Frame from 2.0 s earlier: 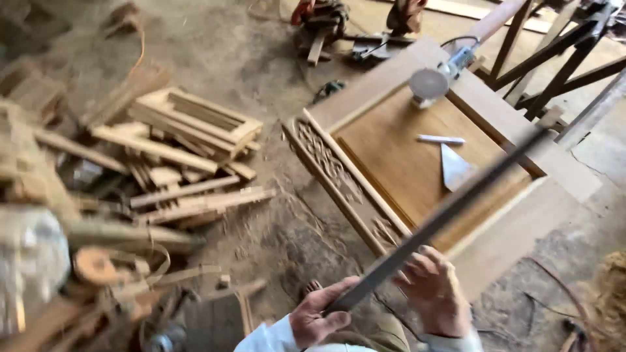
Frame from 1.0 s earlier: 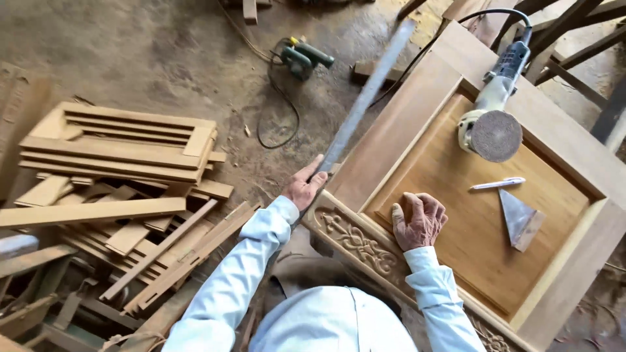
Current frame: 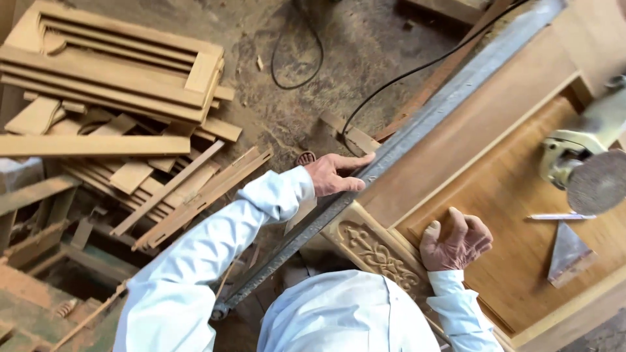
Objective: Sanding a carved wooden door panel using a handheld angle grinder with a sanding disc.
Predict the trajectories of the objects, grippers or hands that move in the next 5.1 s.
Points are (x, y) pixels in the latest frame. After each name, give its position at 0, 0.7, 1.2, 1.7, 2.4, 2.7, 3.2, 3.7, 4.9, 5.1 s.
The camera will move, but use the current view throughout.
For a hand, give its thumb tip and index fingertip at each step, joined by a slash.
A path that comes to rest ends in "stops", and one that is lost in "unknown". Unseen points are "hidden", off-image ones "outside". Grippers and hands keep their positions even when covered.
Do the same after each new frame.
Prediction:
long grey metal straightedge bar: (391, 152) (391, 145) (407, 126) (416, 117) (424, 117) (418, 126) (414, 127) (419, 130) (416, 124) (420, 118)
left hand: (363, 185)/(373, 155) (359, 183)/(369, 153) (379, 158)/(389, 129) (392, 150)/(402, 119) (395, 145)/(403, 122) (399, 146)/(406, 120) (400, 153)/(413, 116) (404, 150)/(414, 114) (417, 159)/(409, 106) (419, 158)/(409, 103)

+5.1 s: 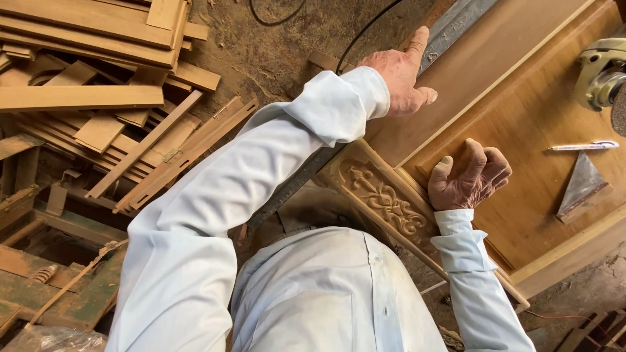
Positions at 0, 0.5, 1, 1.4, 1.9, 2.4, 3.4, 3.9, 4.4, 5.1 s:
long grey metal straightedge bar: (430, 51) (435, 49) (434, 47) (419, 48) (602, 131) outside outside outside stops
angle grinder with sanding disc: (604, 74) (604, 74) (604, 74) (604, 74) (604, 74) (604, 74) (604, 74) (604, 74) (604, 74) outside
left hand: (434, 95)/(423, 26) (435, 95)/(422, 28) (432, 97)/(422, 29) (405, 78)/(416, 23) outside (569, 259)/(565, 232) (403, 12)/(416, 4) (496, 14)/(523, 25) outside (591, 27)/outside
right hand: (448, 162)/(465, 146) (448, 163)/(467, 146) (449, 163)/(467, 146) (445, 161)/(471, 144) (533, 196)/(500, 170) (495, 267)/(528, 264) unknown

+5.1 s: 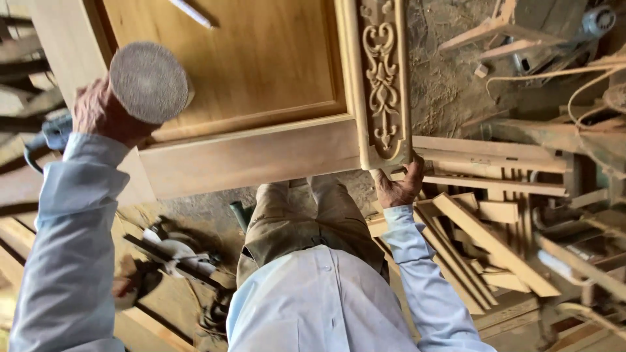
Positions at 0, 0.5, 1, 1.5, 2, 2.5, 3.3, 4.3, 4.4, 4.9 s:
angle grinder with sanding disc: (122, 103) (200, 222) (305, 245) (338, 242) (320, 220) (327, 207) (316, 212) (319, 207) (318, 205) (329, 208)
left hand: (164, 117)/(126, 65) (204, 260)/(210, 218) (263, 274)/(287, 233) (283, 238)/(288, 208) (296, 252)/(308, 202) (306, 236)/(311, 193) (329, 114)/(347, 81) (332, 119)/(346, 77) stops
right hand: (377, 164)/(404, 152) (252, 250)/(250, 229) (330, 243)/(318, 223) (358, 234)/(350, 225) (334, 211)/(323, 203) (342, 199)/(324, 194) (341, 201)/(324, 189) (339, 195)/(325, 188) (338, 193)/(324, 187) (346, 196)/(332, 189)

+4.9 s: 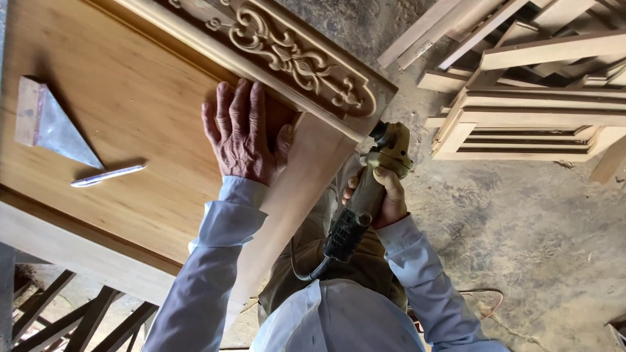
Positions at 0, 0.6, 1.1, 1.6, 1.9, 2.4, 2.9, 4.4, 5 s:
angle grinder with sanding disc: (368, 198) (355, 217) (361, 196) (369, 205) (368, 208) (367, 207) (361, 199) (361, 198) (362, 211)
left hand: (291, 128)/(259, 84) (290, 128)/(258, 85) (302, 142)/(259, 89) stops
right hand: (374, 170)/(358, 174) (362, 194)/(350, 196) (364, 170)/(352, 174) (375, 185)/(355, 194) (378, 191)/(355, 188) (380, 191)/(358, 185) (370, 181)/(351, 179) (364, 181)/(351, 186) (368, 195)/(351, 195)

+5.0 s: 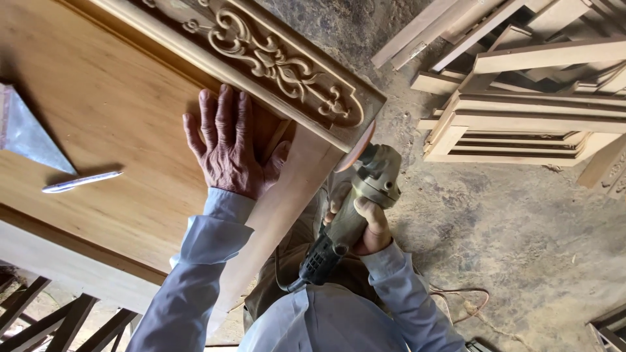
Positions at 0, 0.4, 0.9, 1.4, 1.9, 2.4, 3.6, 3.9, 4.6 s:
angle grinder with sanding disc: (349, 220) (355, 213) (361, 210) (348, 202) (352, 193) (349, 200) (354, 202) (353, 202) (351, 206)
right hand: (356, 203)/(338, 202) (366, 194)/(346, 191) (375, 194)/(353, 187) (353, 184)/(339, 183) (355, 174)/(343, 177) (351, 178)/(338, 185) (360, 181)/(346, 183) (359, 181)/(346, 186) (357, 185)/(344, 186)

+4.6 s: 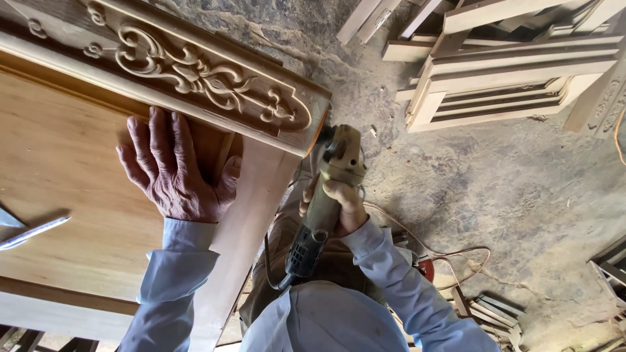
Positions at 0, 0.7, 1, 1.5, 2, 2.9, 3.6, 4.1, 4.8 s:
angle grinder with sanding disc: (323, 208) (322, 214) (318, 219) (322, 209) (326, 209) (327, 190) (326, 194) (322, 210) (320, 206)
right hand: (325, 186)/(313, 188) (326, 194)/(313, 194) (319, 204)/(307, 197) (322, 187)/(310, 184) (327, 192)/(314, 186) (327, 170)/(314, 173) (327, 176)/(313, 175) (321, 190)/(309, 190) (320, 190)/(309, 192)

